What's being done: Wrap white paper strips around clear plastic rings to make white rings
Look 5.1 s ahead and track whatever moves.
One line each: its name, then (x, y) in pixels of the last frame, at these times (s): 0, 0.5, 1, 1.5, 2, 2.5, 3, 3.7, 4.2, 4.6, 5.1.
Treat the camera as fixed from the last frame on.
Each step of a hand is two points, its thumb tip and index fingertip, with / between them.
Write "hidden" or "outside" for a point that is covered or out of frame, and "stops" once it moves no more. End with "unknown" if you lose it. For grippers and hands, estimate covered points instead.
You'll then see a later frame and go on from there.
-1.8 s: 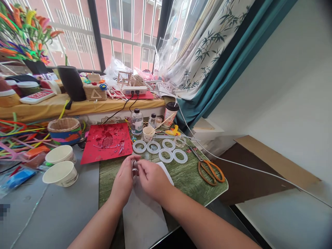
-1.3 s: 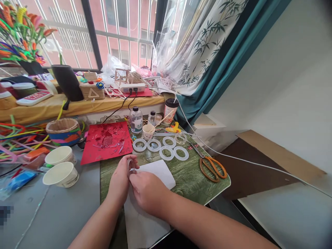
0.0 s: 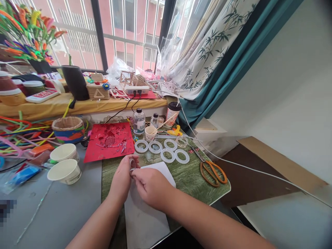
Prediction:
small white paper strip: (132, 172) (137, 162) (135, 170) (132, 172) (137, 163) (133, 171) (136, 165) (133, 165) (135, 166) (135, 163) (133, 172)
right hand: (136, 176)/(135, 181) (138, 170)/(136, 176) (137, 174)/(137, 180) (137, 177)/(136, 183) (138, 173)/(136, 178) (136, 176)/(136, 182) (138, 174)/(137, 179) (137, 169)/(137, 177) (136, 173)/(136, 181) (137, 171)/(135, 177) (136, 177)/(136, 183)

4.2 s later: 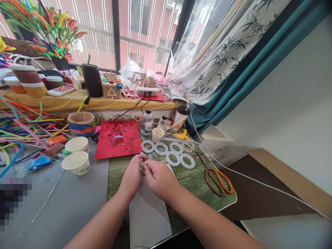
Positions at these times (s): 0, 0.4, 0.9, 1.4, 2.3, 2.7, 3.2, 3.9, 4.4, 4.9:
clear plastic ring: (142, 167) (142, 167) (140, 165) (140, 166) (139, 166) (137, 163) (141, 165) (139, 166) (141, 165) (138, 163)
small white paper strip: (143, 164) (142, 161) (140, 170) (140, 163) (140, 160) (136, 169) (143, 158) (139, 163) (142, 161) (137, 168)
right hand: (143, 171)/(142, 178) (144, 169)/(142, 175) (143, 175)/(143, 180) (143, 172)/(142, 177) (142, 171)/(140, 176) (140, 173)/(139, 177) (143, 165)/(142, 172) (143, 169)/(143, 175) (142, 169)/(141, 176) (140, 172)/(140, 178)

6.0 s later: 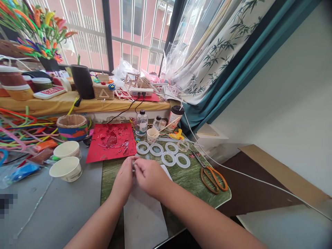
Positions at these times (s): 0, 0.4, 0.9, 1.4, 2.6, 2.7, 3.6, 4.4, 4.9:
clear plastic ring: (134, 169) (132, 167) (133, 169) (133, 168) (133, 168) (133, 169) (143, 168) (149, 172) (149, 173)
small white paper strip: (134, 164) (131, 171) (134, 167) (133, 171) (132, 175) (141, 167) (143, 172) (151, 167) (150, 166)
left hand: (130, 156)/(138, 158) (129, 157)/(138, 159) (129, 158)/(138, 160) (128, 157)/(138, 158) (128, 155)/(138, 158) (128, 154)/(138, 156) (143, 160)/(141, 164) (147, 166)/(150, 166) (149, 165)/(152, 163)
right hand: (137, 170)/(136, 178) (134, 176)/(135, 182) (137, 173)/(135, 179) (136, 174)/(136, 181) (138, 181)/(137, 186) (143, 172)/(141, 177) (147, 173)/(143, 178) (153, 168)/(149, 172) (153, 166)/(148, 171)

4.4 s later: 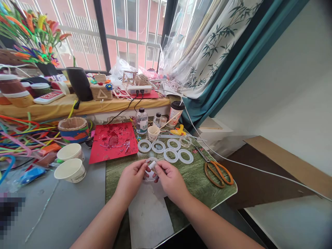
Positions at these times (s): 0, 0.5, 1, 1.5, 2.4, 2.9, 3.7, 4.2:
clear plastic ring: (150, 170) (151, 171) (152, 168) (160, 161) (163, 162) (160, 164) (141, 168) (142, 168)
small white paper strip: (152, 165) (152, 164) (155, 162) (165, 157) (169, 161) (167, 161) (141, 163) (142, 162)
left hand: (149, 164)/(152, 164) (150, 163)/(153, 161) (150, 162)/(151, 168) (139, 157)/(141, 165) (148, 163)/(145, 171) (143, 158)/(142, 152) (137, 160)/(141, 153) (138, 159)/(144, 154)
right hand: (154, 165)/(150, 170) (154, 164)/(150, 169) (156, 164)/(153, 167) (166, 157)/(162, 161) (171, 158)/(167, 160) (169, 160)/(163, 161) (139, 162)/(135, 163) (140, 165)/(136, 174)

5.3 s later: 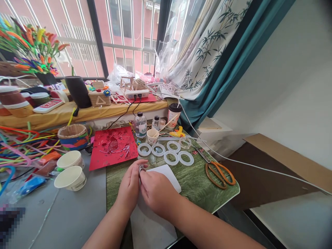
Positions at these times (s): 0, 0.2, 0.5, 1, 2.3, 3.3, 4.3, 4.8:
right hand: (142, 182)/(138, 185) (145, 178)/(143, 185) (146, 179)/(145, 187) (144, 178)/(147, 186) (145, 177)/(148, 187) (143, 179)/(145, 187) (146, 169)/(148, 178) (144, 179)/(145, 185)

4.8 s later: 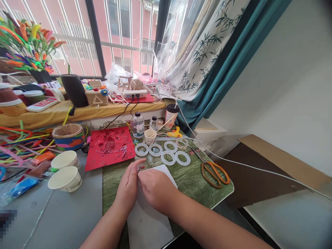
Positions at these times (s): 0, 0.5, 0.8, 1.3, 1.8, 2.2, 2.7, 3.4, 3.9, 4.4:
small white paper strip: (139, 173) (141, 168) (138, 167) (136, 176) (135, 177) (137, 170) (133, 177) (135, 176) (132, 177) (136, 166)

